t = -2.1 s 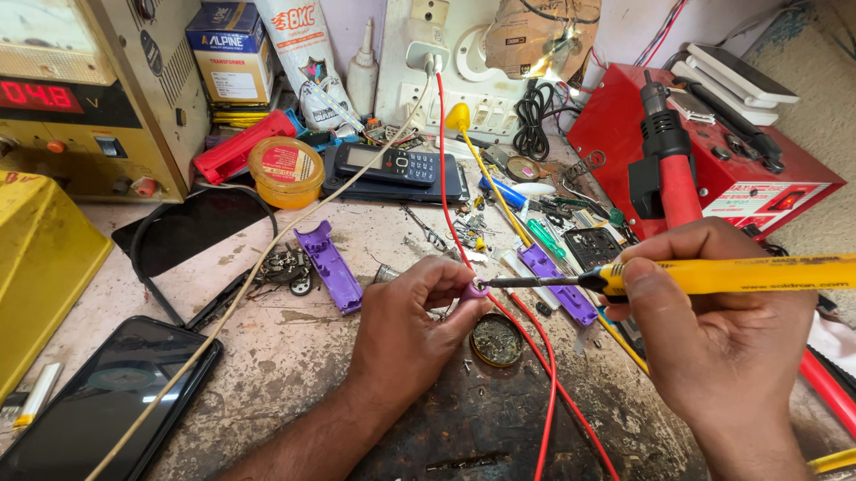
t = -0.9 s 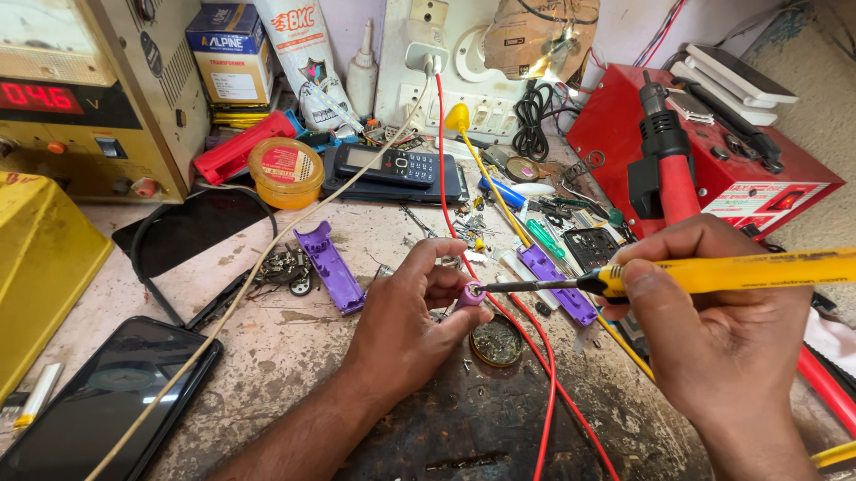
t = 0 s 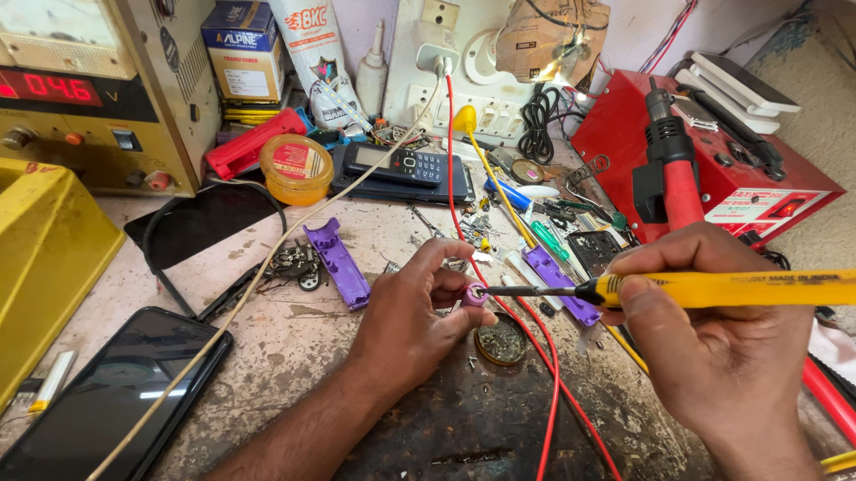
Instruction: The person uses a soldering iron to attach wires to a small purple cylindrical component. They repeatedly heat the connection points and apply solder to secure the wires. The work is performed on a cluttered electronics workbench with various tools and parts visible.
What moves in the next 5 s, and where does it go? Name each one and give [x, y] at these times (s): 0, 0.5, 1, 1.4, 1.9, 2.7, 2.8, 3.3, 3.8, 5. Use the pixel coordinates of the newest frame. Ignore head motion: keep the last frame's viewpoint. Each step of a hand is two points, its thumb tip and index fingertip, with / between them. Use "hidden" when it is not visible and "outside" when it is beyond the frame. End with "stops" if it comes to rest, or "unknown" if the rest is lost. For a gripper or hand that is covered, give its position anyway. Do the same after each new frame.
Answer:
yellow soldering iron: [695, 289] [698, 286] [701, 282] [707, 282] [712, 283] [714, 285] [716, 285] [726, 294] [715, 283] [681, 288]
purple cylindrical battery: [473, 298] [473, 296] [476, 295] [471, 302] [472, 301] [472, 301] [472, 301] [472, 301] [472, 301] [460, 316]
left hand: [481, 313]/[471, 258] [494, 323]/[472, 255] [477, 308]/[475, 258] [462, 279]/[475, 282] [423, 213]/[427, 203] [462, 206]/[478, 199] [465, 213]/[488, 205] [494, 204]/[489, 208] [476, 240]/[479, 220] [445, 276]/[453, 260]
right hand: [635, 280]/[627, 272] [635, 279]/[626, 269] [644, 273]/[639, 266] [642, 274]/[637, 267] [641, 275]/[638, 266] [643, 275]/[638, 273] [643, 275]/[637, 274] [653, 281]/[646, 275] [647, 276]/[641, 272] [609, 284]/[607, 285]

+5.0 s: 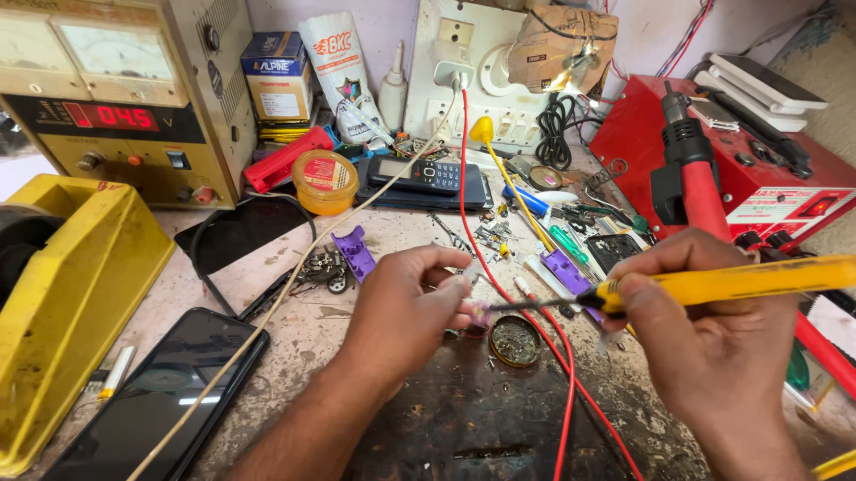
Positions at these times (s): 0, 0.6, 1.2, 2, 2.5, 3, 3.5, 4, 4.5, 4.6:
yellow soldering iron: [695, 286] [745, 304] [546, 312] [583, 278] [544, 274] [537, 272] stops
purple cylindrical battery: [477, 317] [515, 291] [515, 291] [525, 280] [481, 291] stops
small silver motor: [474, 266] [474, 266] [474, 266] [395, 277] hidden hidden hidden hidden hidden hidden
left hand: [463, 278]/[470, 263] [416, 272]/[434, 238] [418, 287]/[441, 262] [501, 310]/[501, 315] [459, 280]/[459, 272] [462, 277]/[468, 276] [463, 273]/[463, 272] [457, 269]/[456, 274] [467, 271]/[466, 274] [466, 270]/[464, 275]
right hand: [623, 283]/[622, 284] [725, 288]/[722, 274] [541, 330]/[513, 292] [536, 290]/[561, 244] [487, 290]/[519, 239] [480, 298]/[511, 243] stops

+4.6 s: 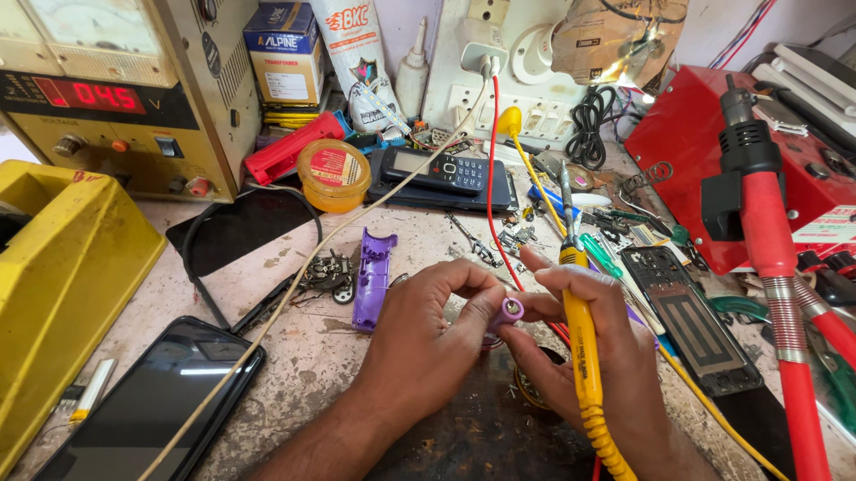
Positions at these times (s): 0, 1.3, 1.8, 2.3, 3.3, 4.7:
yellow soldering iron: [576, 305] [677, 283] [596, 316] [594, 315] [592, 316] [579, 327]
purple cylindrical battery: [506, 315] [556, 308] [515, 334] [517, 333] [507, 338] [509, 324]
small green circuit board with wires: [488, 342] [459, 341] [483, 355] [488, 369] [479, 380] [482, 380]
left hand: [494, 293]/[491, 297] [473, 259]/[477, 268] [498, 302]/[500, 309] [512, 310]/[519, 317] [500, 307]/[503, 329] [498, 318]/[488, 327]
right hand: [507, 332]/[551, 274] [597, 299]/[635, 250] [524, 341]/[554, 290] [516, 341]/[562, 288] [524, 331]/[562, 288] [503, 344]/[546, 294]

